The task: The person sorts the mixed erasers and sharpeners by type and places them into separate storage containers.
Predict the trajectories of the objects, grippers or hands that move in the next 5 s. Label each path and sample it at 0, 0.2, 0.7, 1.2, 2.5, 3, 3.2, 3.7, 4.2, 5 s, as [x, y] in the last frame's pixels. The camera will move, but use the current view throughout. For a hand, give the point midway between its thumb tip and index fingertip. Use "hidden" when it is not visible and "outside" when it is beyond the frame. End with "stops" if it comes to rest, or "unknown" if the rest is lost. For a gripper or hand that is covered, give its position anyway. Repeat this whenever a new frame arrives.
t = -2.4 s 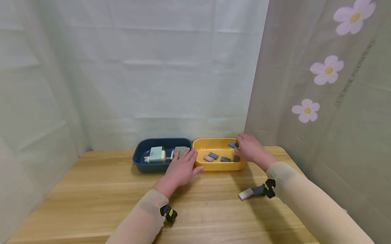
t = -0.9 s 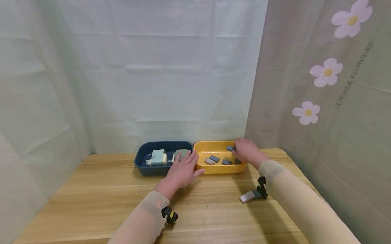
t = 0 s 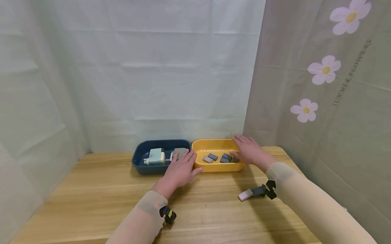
right hand: [225, 146] [225, 147] [231, 152] [239, 159] [239, 188] [239, 193] [239, 193] unknown

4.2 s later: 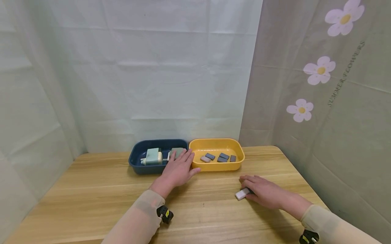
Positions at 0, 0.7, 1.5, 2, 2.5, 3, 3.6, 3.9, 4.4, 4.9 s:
white eraser: [243, 193] [242, 192] [241, 180] [238, 172] [236, 164] [233, 157] [232, 149] [232, 149] [230, 146] [230, 145]
right hand: [237, 194] [237, 193] [237, 183] [235, 176] [233, 168] [229, 161] [229, 153] [228, 152] [226, 149] [226, 147]

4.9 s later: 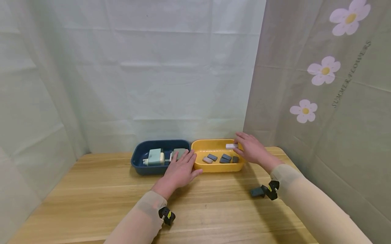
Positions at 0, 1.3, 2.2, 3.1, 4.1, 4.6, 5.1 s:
right hand: [228, 148] [228, 145] [229, 145] [228, 140] [232, 148] [235, 153] [240, 160]

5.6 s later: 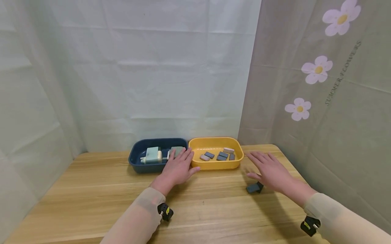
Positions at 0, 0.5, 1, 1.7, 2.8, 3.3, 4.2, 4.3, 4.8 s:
blue-gray eraser: [253, 188] [253, 188] [253, 188] [253, 188] [252, 185] [252, 180] [246, 171] [245, 170] [241, 164]
right hand: [241, 165] [244, 174] [243, 183] [246, 190] [245, 187] [246, 184] [241, 175] [240, 173] [235, 167]

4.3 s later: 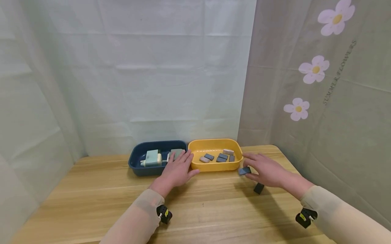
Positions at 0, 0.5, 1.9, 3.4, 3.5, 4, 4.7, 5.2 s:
blue-gray eraser: [244, 171] [240, 164] [228, 149] [218, 143] [218, 143] [217, 143] [215, 141] [215, 140]
right hand: [239, 174] [234, 168] [222, 152] [212, 144] [212, 145] [211, 144] stops

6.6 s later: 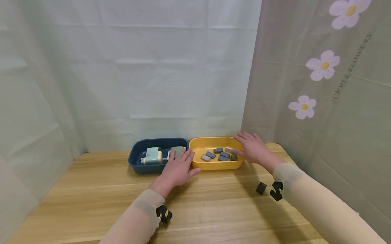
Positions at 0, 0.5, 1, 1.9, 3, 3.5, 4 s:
right hand: [226, 144] [231, 150] [237, 156] [247, 169] [251, 183] [252, 189] [252, 190]

